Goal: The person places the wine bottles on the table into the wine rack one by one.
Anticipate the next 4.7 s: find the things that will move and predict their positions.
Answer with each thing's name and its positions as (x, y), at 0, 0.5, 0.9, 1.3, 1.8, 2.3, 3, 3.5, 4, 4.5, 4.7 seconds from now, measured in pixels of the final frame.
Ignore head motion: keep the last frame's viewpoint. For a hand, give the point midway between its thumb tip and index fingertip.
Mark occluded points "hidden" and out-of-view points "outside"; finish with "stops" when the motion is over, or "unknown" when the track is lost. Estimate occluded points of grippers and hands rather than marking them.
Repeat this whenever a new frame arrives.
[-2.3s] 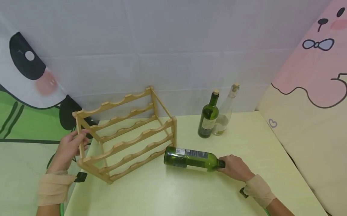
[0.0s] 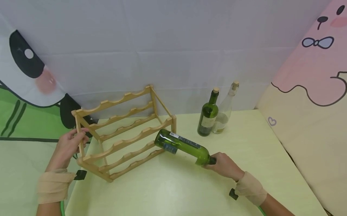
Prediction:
green wine bottle with blue and white label: (185, 148) (184, 149) (183, 152) (181, 152) (179, 153) (175, 150) (170, 148) (166, 144) (164, 141) stops
right hand: (201, 168) (200, 171) (199, 174) (195, 175) (194, 177) (188, 174) (179, 174) (172, 169) (170, 165) (168, 164) (168, 162)

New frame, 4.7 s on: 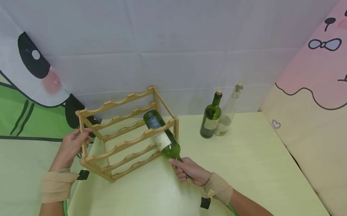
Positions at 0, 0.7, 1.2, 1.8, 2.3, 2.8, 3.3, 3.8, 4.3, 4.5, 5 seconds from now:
green wine bottle with blue and white label: (164, 140) (163, 138) (162, 135) (159, 130) (158, 128) (157, 126) (157, 125) stops
right hand: (170, 164) (167, 162) (165, 159) (160, 153) (159, 150) (158, 147) (156, 144) stops

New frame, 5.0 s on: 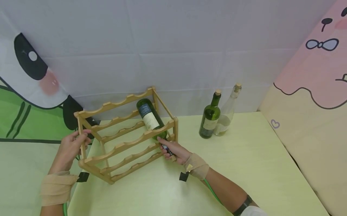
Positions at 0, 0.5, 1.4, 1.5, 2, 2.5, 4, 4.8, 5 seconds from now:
left hand: (86, 132) (86, 132) (86, 132) (86, 132) (85, 132) (86, 131) (86, 132) (57, 133) (55, 138)
right hand: (156, 144) (157, 149) (156, 146) (156, 146) (156, 146) (155, 148) (213, 113) (207, 97) (204, 96)

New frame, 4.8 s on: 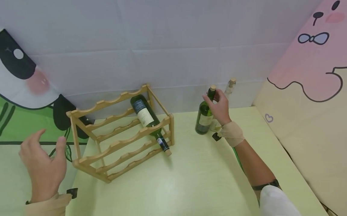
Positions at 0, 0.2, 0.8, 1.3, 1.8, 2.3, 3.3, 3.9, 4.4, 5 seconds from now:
green wine bottle with grey and white label: (205, 114) (205, 114) (204, 113) (204, 114) (204, 114) (204, 115) (206, 122) (208, 130) (211, 134) (209, 139)
left hand: (49, 133) (46, 139) (107, 154) (127, 158) (126, 160) (130, 160) (165, 159) (184, 162) (193, 159) (191, 155)
right hand: (202, 93) (199, 92) (196, 92) (198, 93) (199, 94) (200, 94) (209, 99) (215, 105) (220, 110) (219, 113)

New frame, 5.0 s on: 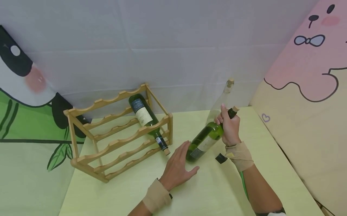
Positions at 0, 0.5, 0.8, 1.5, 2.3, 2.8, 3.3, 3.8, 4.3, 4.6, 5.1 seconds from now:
green wine bottle with grey and white label: (208, 138) (208, 140) (207, 141) (207, 143) (206, 145) (205, 146) (204, 148) (204, 149) (204, 150) (203, 151) (202, 153)
left hand: (190, 154) (191, 152) (191, 153) (190, 153) (187, 154) (186, 156) (186, 159) (184, 161) (183, 162) (183, 163) (181, 164)
right hand: (218, 113) (219, 115) (219, 116) (219, 117) (217, 119) (218, 119) (217, 120) (217, 122) (217, 123) (217, 124) (215, 126)

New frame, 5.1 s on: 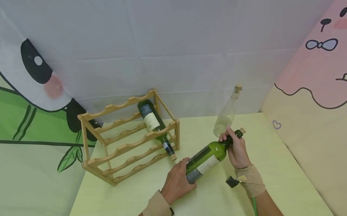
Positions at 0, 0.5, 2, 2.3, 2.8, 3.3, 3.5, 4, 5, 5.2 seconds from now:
green wine bottle with grey and white label: (209, 159) (208, 162) (205, 165) (205, 166) (204, 166) (204, 167) (204, 166) (203, 167) (202, 169) (202, 170)
left hand: (187, 170) (186, 172) (182, 175) (181, 175) (181, 177) (179, 176) (179, 176) (178, 175) (175, 177) (174, 178)
right hand: (222, 131) (222, 132) (228, 135) (228, 136) (230, 137) (232, 137) (232, 137) (231, 137) (222, 147) (220, 151)

